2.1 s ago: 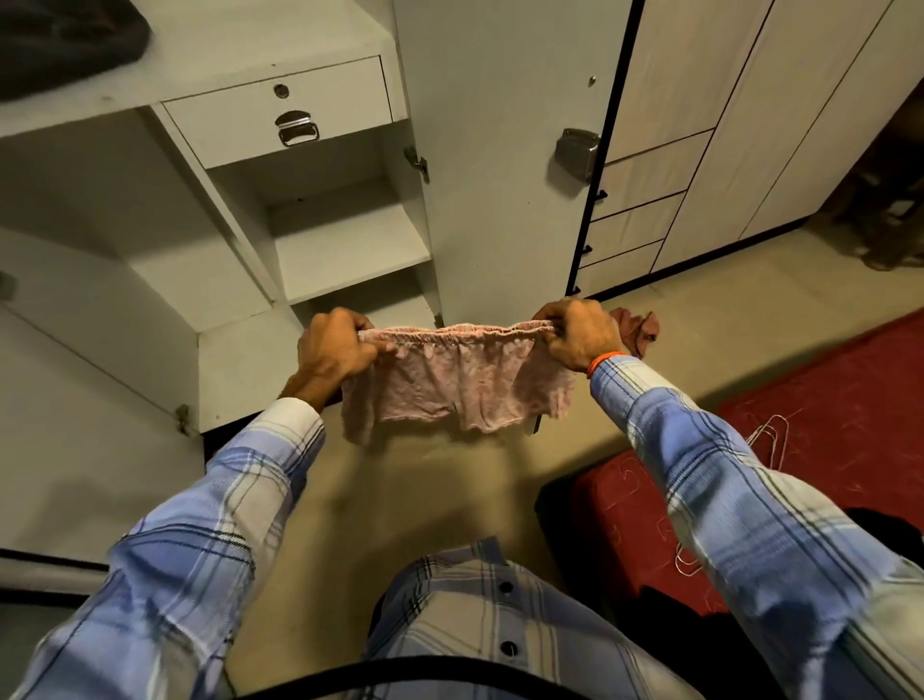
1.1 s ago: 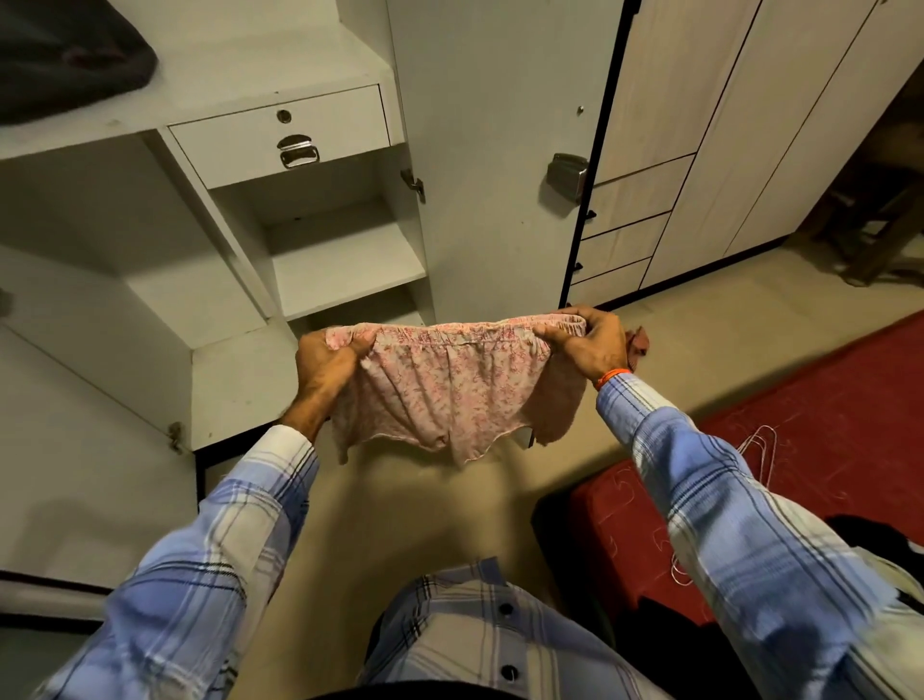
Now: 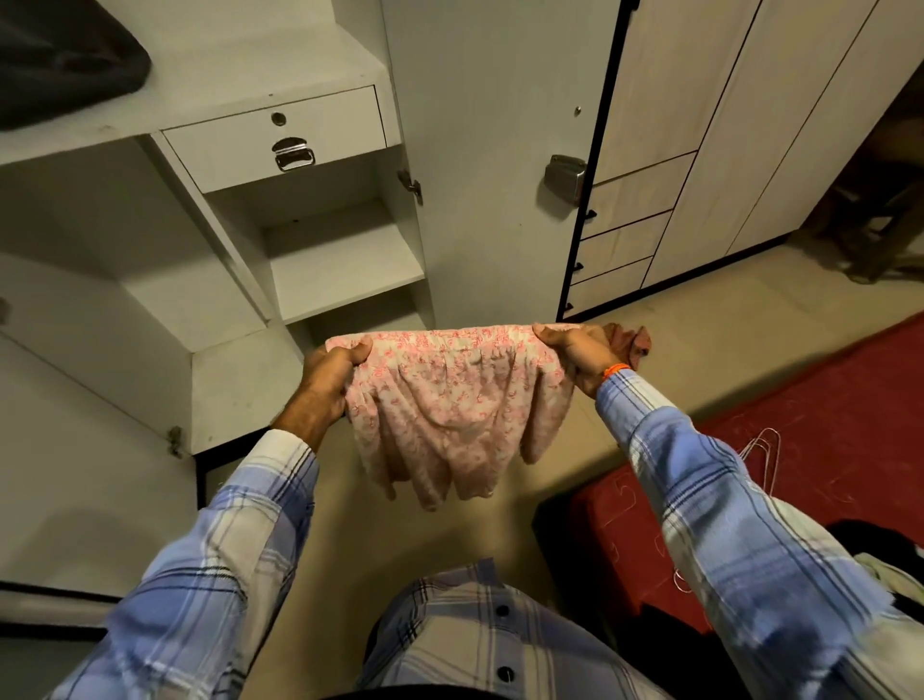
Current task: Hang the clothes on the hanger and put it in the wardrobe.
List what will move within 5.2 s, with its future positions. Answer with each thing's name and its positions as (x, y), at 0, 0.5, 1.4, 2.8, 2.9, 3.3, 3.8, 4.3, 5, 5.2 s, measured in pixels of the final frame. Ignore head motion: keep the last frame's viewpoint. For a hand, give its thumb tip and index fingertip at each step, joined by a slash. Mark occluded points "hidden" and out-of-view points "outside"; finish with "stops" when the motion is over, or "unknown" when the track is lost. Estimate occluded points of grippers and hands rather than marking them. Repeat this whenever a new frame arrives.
pink floral shorts: (456, 401) (471, 418) (463, 393) (464, 417) (465, 419) (502, 426) (638, 441) (705, 487) (679, 503) (685, 502)
silver wire hanger: hidden hidden hidden hidden hidden hidden (764, 508) (764, 508) (730, 515) (735, 516)
left hand: (372, 346)/(365, 349) (453, 342)/(451, 338) (444, 360)/(425, 335) (463, 386)/(453, 372) (474, 388)/(464, 377) (535, 394)/(528, 390) (661, 434)/(659, 424) (734, 491)/(735, 479) (715, 507)/(711, 495) (717, 507)/(718, 494)
right hand: (533, 333)/(529, 334) (465, 337)/(463, 336) (484, 346)/(467, 323) (498, 354)/(492, 338) (505, 357)/(497, 340) (546, 374)/(557, 351) (700, 471)/(701, 452) (768, 548)/(770, 536) (741, 536)/(744, 545) (747, 545)/(747, 547)

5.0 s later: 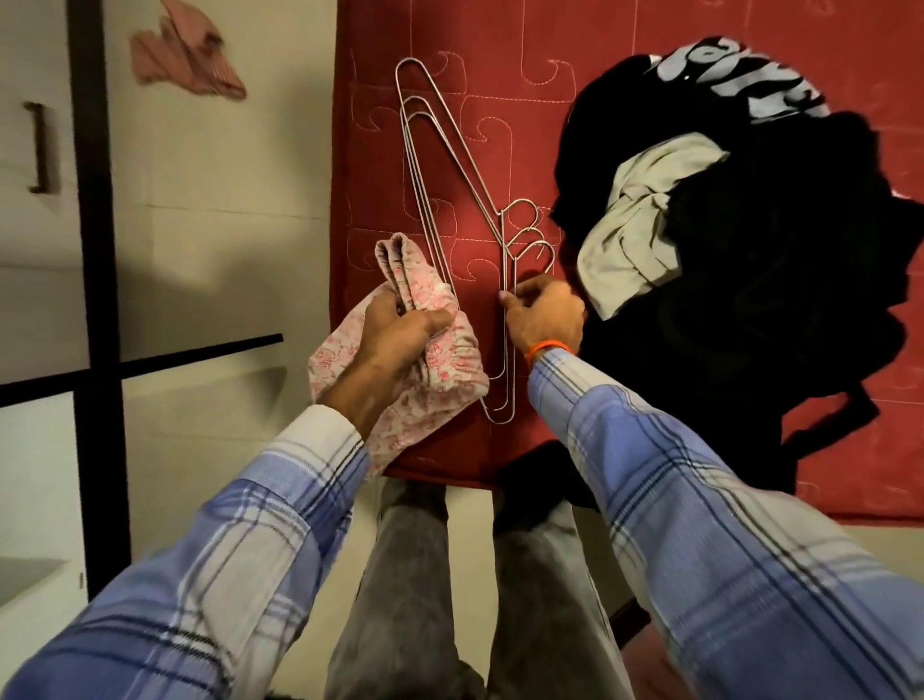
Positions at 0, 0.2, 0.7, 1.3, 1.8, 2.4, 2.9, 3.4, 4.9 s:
pink floral shorts: (419, 361) (421, 360) (423, 363) (423, 367) (423, 367) (447, 357) (437, 388) (162, 631) outside
silver wire hanger: (474, 277) (478, 280) (486, 303) (534, 296) (547, 308) (586, 296) (530, 336) (273, 526) hidden
silver wire hanger: (462, 206) (462, 206) (462, 206) (472, 163) (451, 161) (451, 161) (451, 161) (451, 161) hidden
left hand: (452, 316)/(435, 292) (453, 316)/(439, 293) (455, 319)/(438, 292) (455, 318)/(443, 294) (457, 321)/(444, 300) (514, 324)/(496, 298) (461, 333)/(449, 309) (87, 632)/(57, 591) unknown
right hand: (503, 288)/(514, 290) (517, 297)/(518, 298) (512, 291)/(507, 271) (556, 275)/(549, 264) (561, 286)/(556, 278) (592, 307)/(597, 288) (565, 298)/(552, 286) (170, 466)/(172, 528) unknown

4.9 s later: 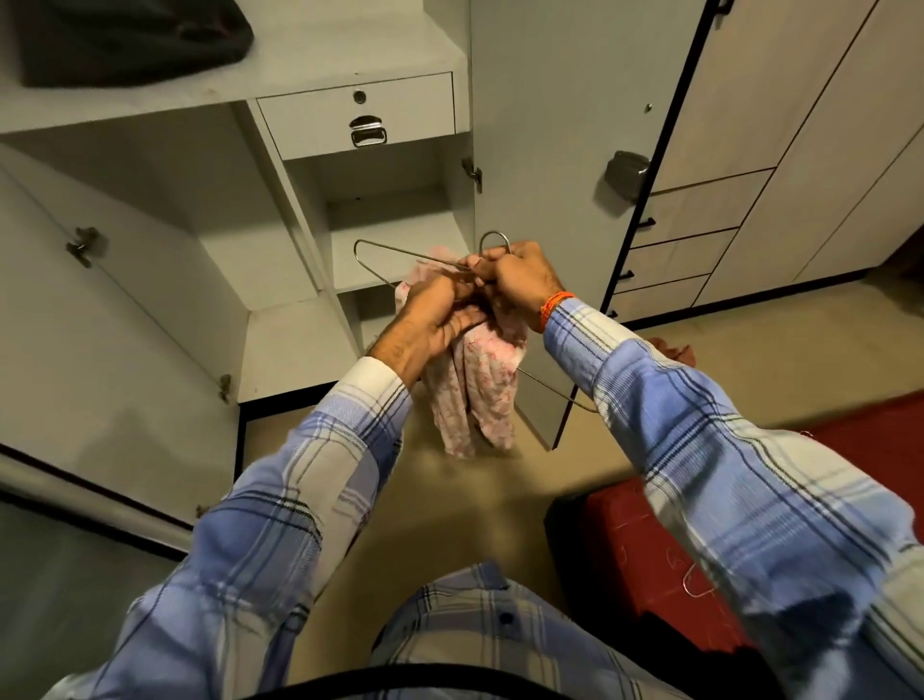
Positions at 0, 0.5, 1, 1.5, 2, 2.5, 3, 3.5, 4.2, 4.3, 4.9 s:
pink floral shorts: (471, 368) (459, 403) (463, 395) (469, 425) (470, 407) (472, 408) (467, 395) (468, 413) (473, 431) (470, 431) (473, 407)
silver wire hanger: (469, 306) (476, 314) (470, 320) (469, 331) (469, 323) (478, 320) (477, 323) (481, 326) (470, 330) (473, 329) (479, 321)
left hand: (468, 301)/(484, 283) (491, 359)/(494, 348) (494, 371)/(496, 360) (522, 393)/(520, 383) (526, 382)/(520, 377) (471, 347)/(457, 337) (414, 307)/(423, 300) (502, 378)/(505, 357) (504, 344)/(489, 345) (497, 341)/(479, 349) (434, 332)/(431, 325)
right hand: (475, 265)/(462, 270) (486, 267)/(469, 272) (478, 274)/(463, 282) (474, 282)/(458, 289) (474, 273)/(458, 278) (486, 272)/(469, 279) (491, 283)/(475, 292) (491, 281)/(476, 291) (474, 284)/(461, 295) (478, 283)/(464, 295) (485, 278)/(469, 289)

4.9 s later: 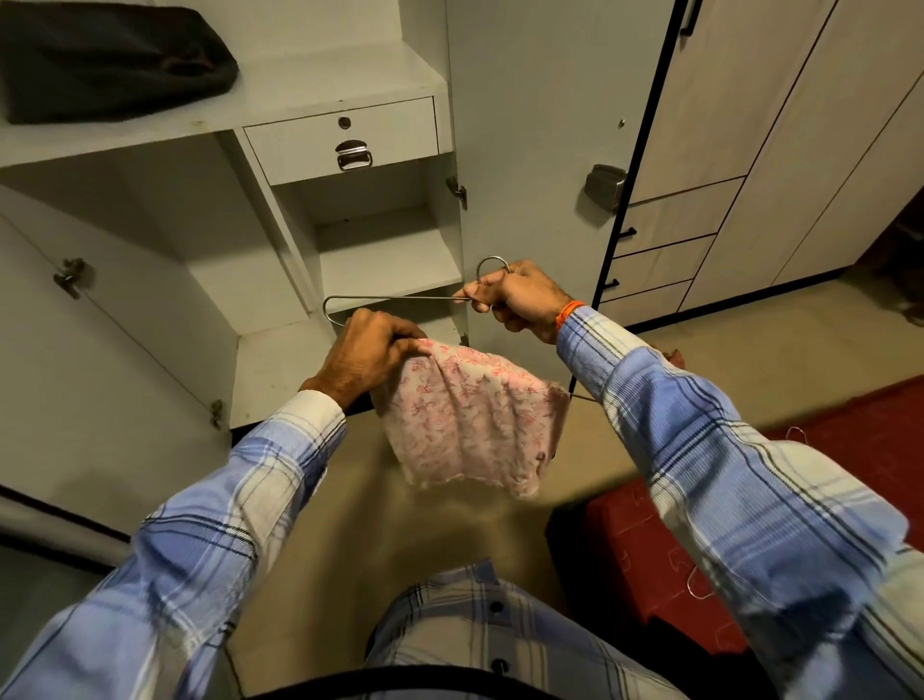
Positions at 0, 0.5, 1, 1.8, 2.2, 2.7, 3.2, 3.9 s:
pink floral shorts: (469, 416) (466, 409) (470, 418) (478, 411) (466, 420) (472, 415) (469, 416) (431, 394)
silver wire hanger: (471, 331) (462, 340) (464, 339) (473, 336) (467, 338) (467, 339) (460, 341) (428, 304)
left hand: (427, 344)/(424, 338) (433, 340)/(434, 341) (503, 364)/(498, 360) (417, 352)/(415, 348) (446, 344)/(446, 336) (504, 373)/(495, 368) (497, 373)/(487, 367) (406, 281)/(406, 295)
right hand: (475, 289)/(460, 300) (467, 294)/(452, 306) (466, 293)/(456, 305) (475, 292)/(464, 307) (468, 292)/(457, 305) (468, 291)/(460, 306) (461, 293)/(454, 310) (422, 272)/(452, 249)

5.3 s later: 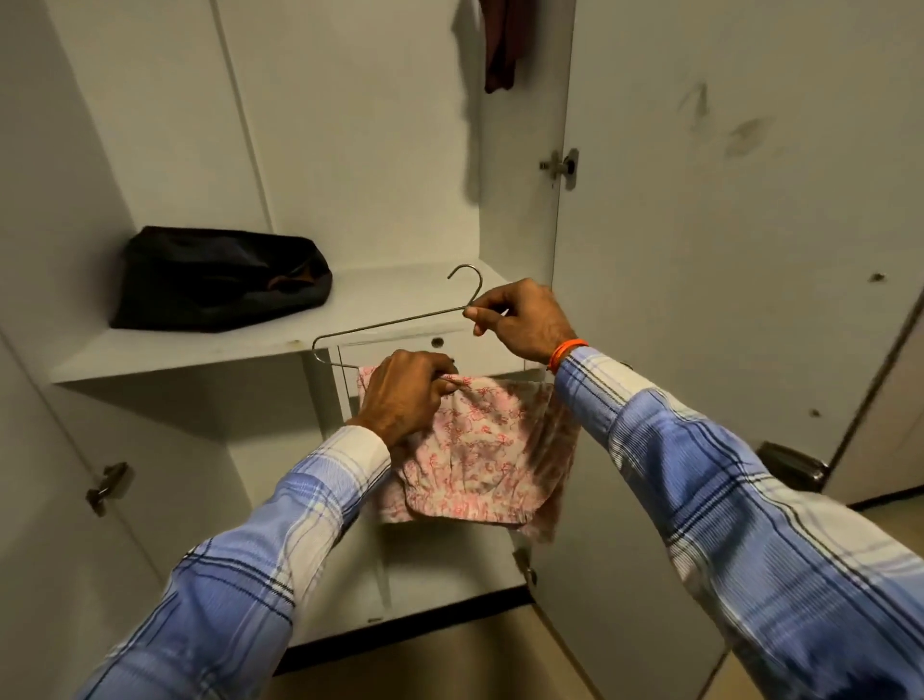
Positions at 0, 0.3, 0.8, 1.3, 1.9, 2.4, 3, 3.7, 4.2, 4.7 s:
pink floral shorts: (471, 447) (455, 315) (422, 208) (425, 119) (470, 34) outside outside outside outside outside
silver wire hanger: (471, 341) (455, 225) (421, 115) (425, 15) outside outside outside outside outside outside
left hand: (454, 376)/(456, 376) (445, 264)/(445, 264) (416, 147)/(417, 145) (417, 46)/(421, 42) outside outside outside outside outside outside
right hand: (468, 305)/(468, 318) (453, 196)/(454, 212) (423, 86)/(426, 90) outside outside outside outside outside outside outside

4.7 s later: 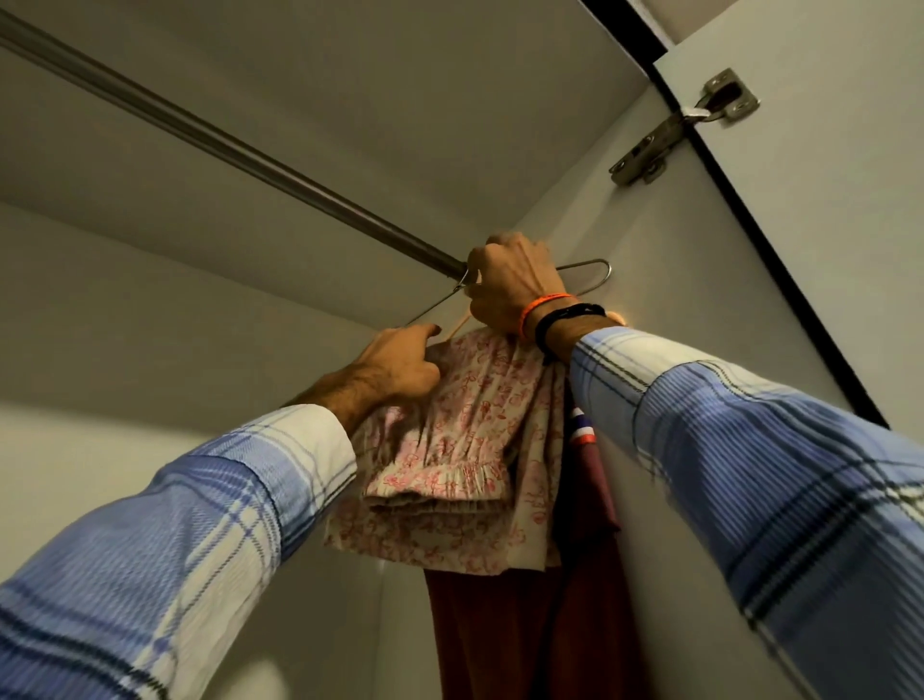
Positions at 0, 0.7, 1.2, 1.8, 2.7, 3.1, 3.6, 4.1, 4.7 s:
pink floral shorts: (465, 455) (375, 494) (375, 494) hidden hidden hidden hidden hidden hidden
silver wire hanger: (479, 299) (400, 259) hidden hidden hidden hidden hidden hidden hidden
left hand: (442, 364)/(438, 325) outside/(383, 644) unknown
right hand: (473, 283)/(475, 269) outside/(583, 656) unknown

